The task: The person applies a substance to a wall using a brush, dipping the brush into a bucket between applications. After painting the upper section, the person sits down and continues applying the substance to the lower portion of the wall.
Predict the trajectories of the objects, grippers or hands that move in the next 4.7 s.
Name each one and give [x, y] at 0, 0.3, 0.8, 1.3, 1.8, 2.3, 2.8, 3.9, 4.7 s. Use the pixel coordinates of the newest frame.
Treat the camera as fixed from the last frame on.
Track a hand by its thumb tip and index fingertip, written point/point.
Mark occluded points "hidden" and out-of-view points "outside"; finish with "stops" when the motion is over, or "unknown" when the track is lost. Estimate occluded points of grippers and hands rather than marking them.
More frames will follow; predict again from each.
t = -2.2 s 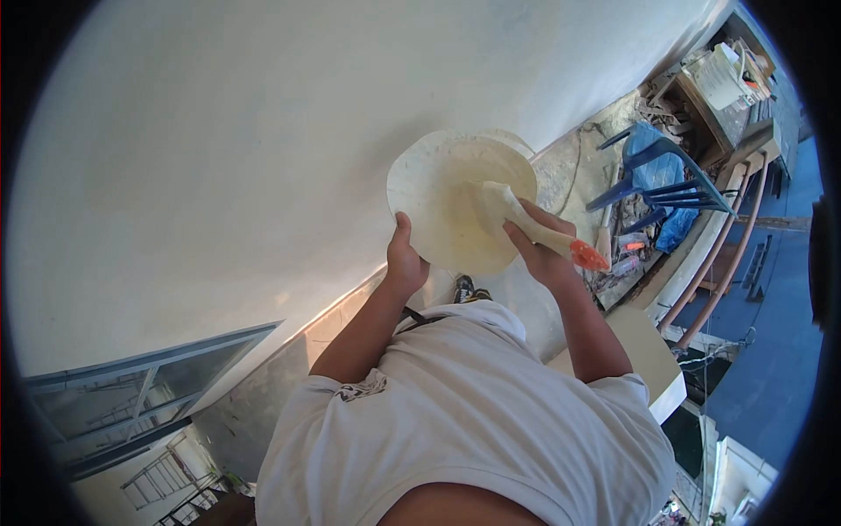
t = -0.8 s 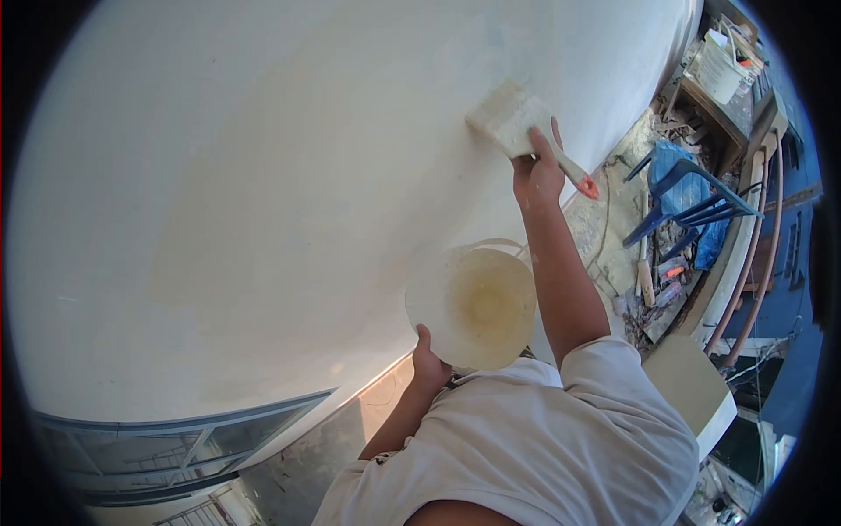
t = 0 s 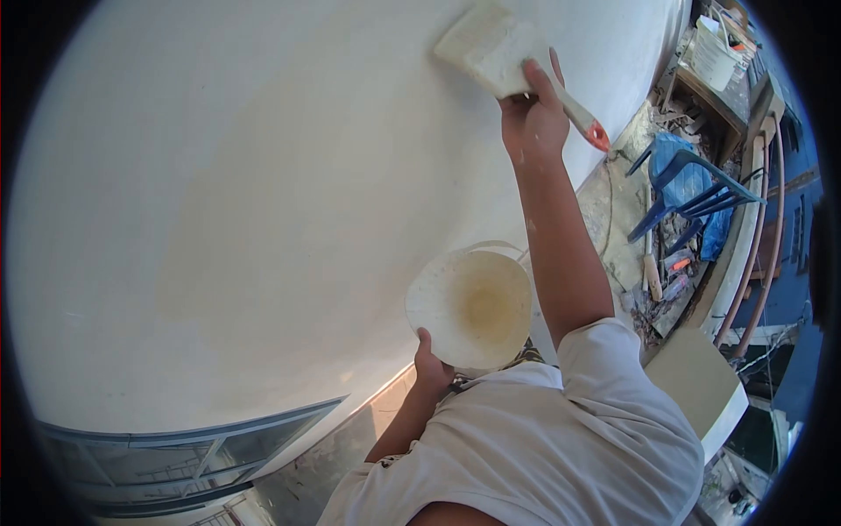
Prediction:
small white plastic bucket: [470, 309] [468, 313] [471, 311] [473, 317] [471, 317] [468, 316] [478, 306] [465, 323] [463, 331]
wide paintbrush with orange-tipped handle: [513, 68] [524, 124] [508, 116] [523, 53] [539, 46] [567, 176] [584, 244] [535, 84] [553, 163]
right hand: [530, 69]/[545, 54] [531, 113]/[547, 100] [519, 116]/[537, 100] [536, 60]/[552, 47] [551, 54]/[562, 40] [573, 175]/[581, 163] [597, 238]/[590, 219] [548, 89]/[557, 74] [558, 156]/[566, 146]

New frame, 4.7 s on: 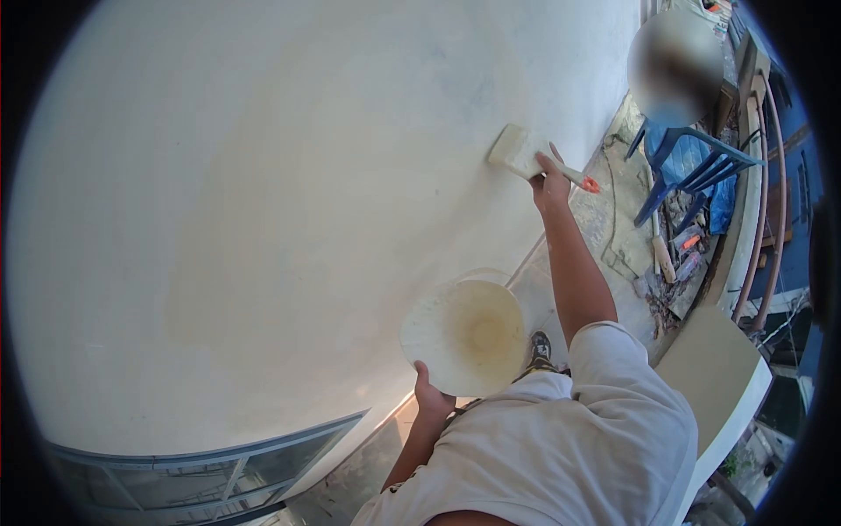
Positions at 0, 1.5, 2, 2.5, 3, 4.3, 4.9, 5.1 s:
small white plastic bucket: [464, 337] hidden [463, 343] [426, 372] [391, 385] [372, 413] [371, 468] [368, 468]
wide paintbrush with orange-tipped handle: [535, 158] [591, 249] [505, 321] [415, 379] [384, 390] [368, 438] [370, 511] [360, 521]
right hand: [538, 150]/[546, 138] [597, 247]/[605, 235] [506, 321]/[507, 282] [410, 387]/[405, 356] [381, 394]/[368, 364] [361, 441]/[354, 417] [372, 510]/[363, 507] [361, 517]/[352, 518]

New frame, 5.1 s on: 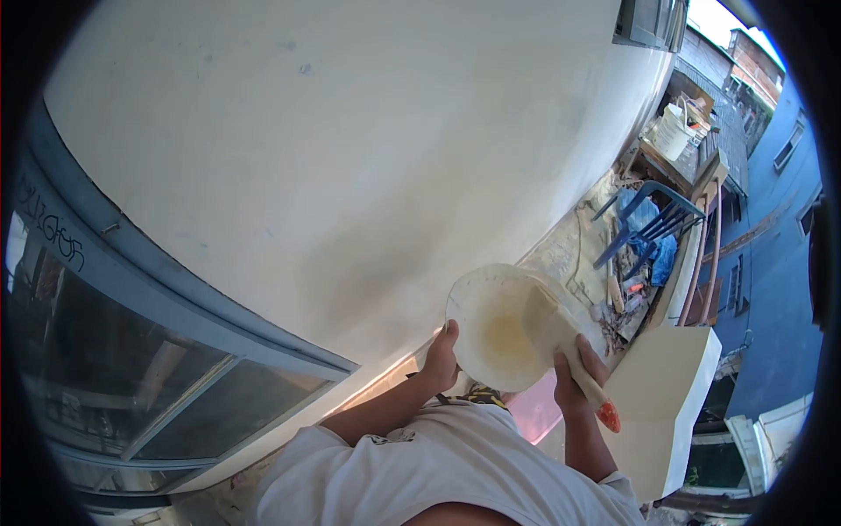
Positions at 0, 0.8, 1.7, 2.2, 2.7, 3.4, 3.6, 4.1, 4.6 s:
small white plastic bucket: [502, 327] [489, 298] [434, 347] [442, 322] [440, 339] stops
wide paintbrush with orange-tipped handle: [562, 342] [548, 307] [518, 331] [508, 330] [512, 171] [483, 138] [479, 113] [481, 127] [492, 137]
left hand: [453, 317]/[474, 316] [445, 294]/[461, 291] [377, 334]/[403, 328] [385, 318]/[408, 311] [392, 332]/[412, 330] unknown
right hand: [551, 349]/[563, 330] [550, 317]/[558, 292] [536, 337]/[546, 310] [511, 344]/[519, 326] [531, 175]/[541, 169] [499, 133]/[514, 128] [496, 119]/[511, 113] [496, 125]/[512, 116] [505, 131]/[521, 125]

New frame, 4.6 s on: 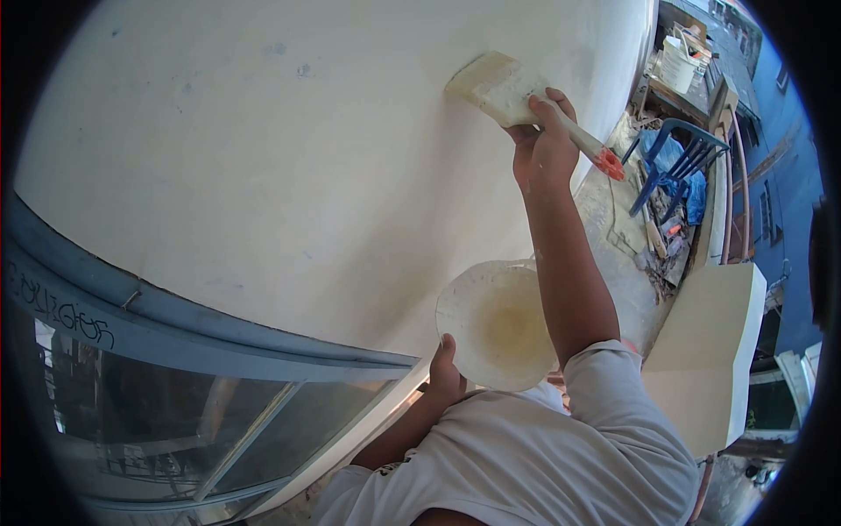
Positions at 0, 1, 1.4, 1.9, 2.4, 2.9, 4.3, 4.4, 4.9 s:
small white plastic bucket: [497, 326] [497, 330] [494, 329] [495, 330] [496, 330] [496, 326] [471, 352] stops
wide paintbrush with orange-tipped handle: [522, 103] [528, 86] [527, 171] [521, 96] [515, 118] [521, 137] [449, 163] [457, 155] [445, 126]
right hand: [535, 94]/[548, 84] [538, 88]/[550, 77] [530, 163]/[542, 150] [529, 104]/[541, 88] [528, 127]/[539, 113] [522, 138]/[533, 122] [462, 155]/[483, 133] [472, 150]/[493, 127] [468, 132]/[492, 108]

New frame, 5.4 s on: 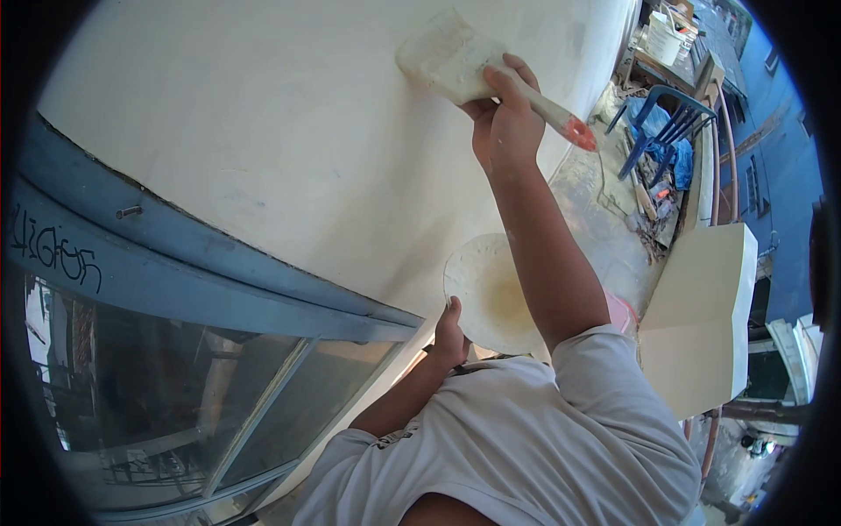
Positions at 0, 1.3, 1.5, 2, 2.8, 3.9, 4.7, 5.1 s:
small white plastic bucket: [490, 295] [492, 295] [495, 298] [501, 299] [512, 300] [471, 344] [493, 316] [489, 316]
wide paintbrush with orange-tipped handle: [477, 72] [503, 137] [515, 69] [563, 208] [593, 264] [492, 319] [559, 343] [554, 343]
right hand: [498, 80]/[512, 64] [501, 127]/[511, 111] [520, 79]/[531, 61] [571, 212]/[579, 195] [607, 254]/[603, 233] [489, 324]/[479, 304] [561, 357]/[564, 352] [553, 358]/[555, 353]

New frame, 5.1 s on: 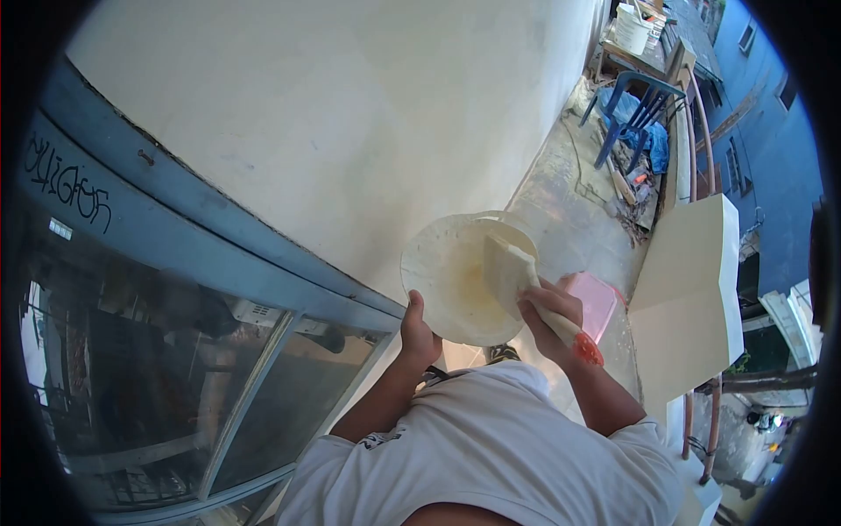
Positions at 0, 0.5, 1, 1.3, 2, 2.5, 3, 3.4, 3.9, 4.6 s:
small white plastic bucket: [464, 281] [458, 297] [452, 296] [448, 295] [443, 309] [428, 311] [432, 310] [439, 309] stops
wide paintbrush with orange-tipped handle: [523, 287] [515, 307] [499, 314] [510, 299] [431, 151] [366, 97] [385, 123] [405, 154] [386, 132] [438, 189]
right hand: [525, 303]/[525, 296] [508, 327]/[507, 322] [494, 331]/[493, 324] [517, 309]/[521, 300] [454, 150]/[470, 137] [382, 95]/[405, 84] [391, 112]/[414, 100] [411, 150]/[429, 135] [399, 134]/[416, 115] [434, 179]/[447, 167]

